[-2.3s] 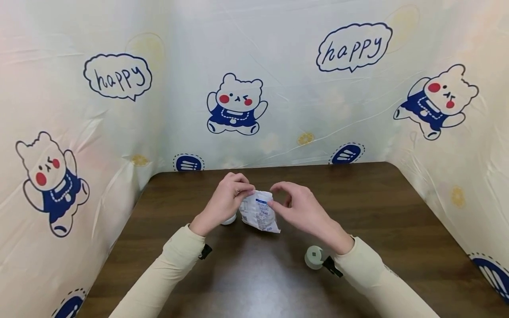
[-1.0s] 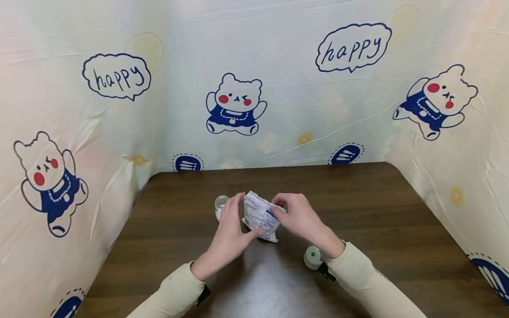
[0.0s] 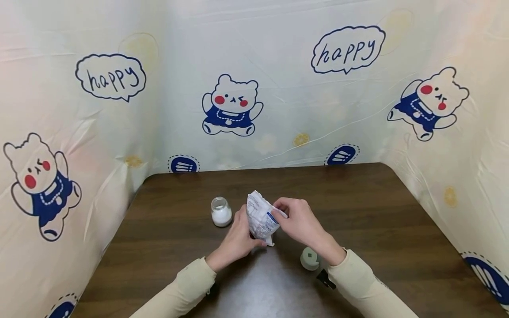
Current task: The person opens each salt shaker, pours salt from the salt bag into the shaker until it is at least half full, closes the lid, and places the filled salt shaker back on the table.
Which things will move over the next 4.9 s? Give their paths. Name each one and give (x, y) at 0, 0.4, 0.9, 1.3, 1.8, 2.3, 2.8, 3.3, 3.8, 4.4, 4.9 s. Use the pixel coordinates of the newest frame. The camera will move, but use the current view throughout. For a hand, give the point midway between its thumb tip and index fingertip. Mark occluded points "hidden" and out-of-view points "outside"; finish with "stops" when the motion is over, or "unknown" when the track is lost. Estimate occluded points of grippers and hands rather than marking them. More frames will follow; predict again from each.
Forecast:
white salt bag: (262, 217) (266, 217) (274, 216) (284, 214) (287, 214) (295, 212) (306, 209) (317, 208) (326, 206) (331, 206) (333, 205)
left hand: (250, 224) (252, 223) (259, 222) (268, 220) (269, 224) (277, 222) (288, 218) (298, 216) (307, 214) (310, 213) (312, 213)
right hand: (264, 213) (268, 214) (279, 214) (289, 213) (294, 212) (303, 210) (315, 207) (327, 205) (336, 204) (341, 204) (342, 204)

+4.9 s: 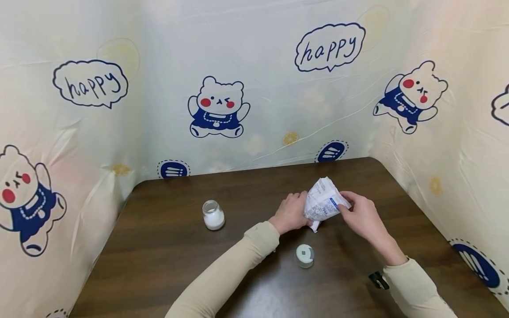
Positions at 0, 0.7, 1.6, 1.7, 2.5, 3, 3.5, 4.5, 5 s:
left hand: (303, 211) (284, 208) (201, 208) (197, 208) (188, 212) (194, 219) (201, 216) (205, 214) (208, 215)
right hand: (332, 200) (336, 201) (336, 202) (336, 201) (323, 212) (297, 245) (291, 256) stops

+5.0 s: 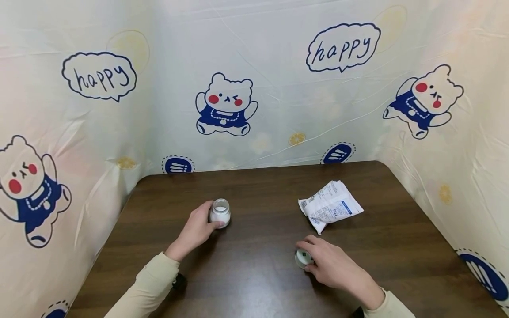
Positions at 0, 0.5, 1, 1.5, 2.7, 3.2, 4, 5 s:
pale green shaker lid: (304, 258) (303, 258) (303, 258) (296, 250) (257, 214) (240, 209) (231, 209) (231, 208)
right hand: (294, 258) (294, 258) (293, 258) (286, 251) (246, 215) (230, 209) (220, 209) (221, 208)

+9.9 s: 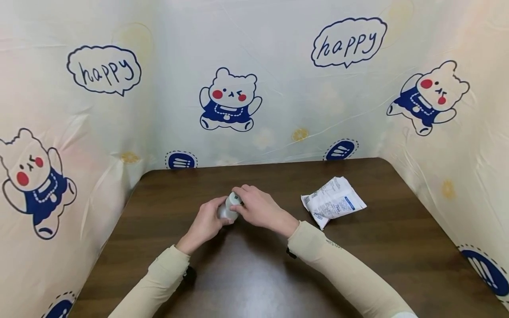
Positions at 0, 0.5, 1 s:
pale green shaker lid: (234, 201) (225, 195) (222, 196)
right hand: (224, 201) (250, 199) (284, 215)

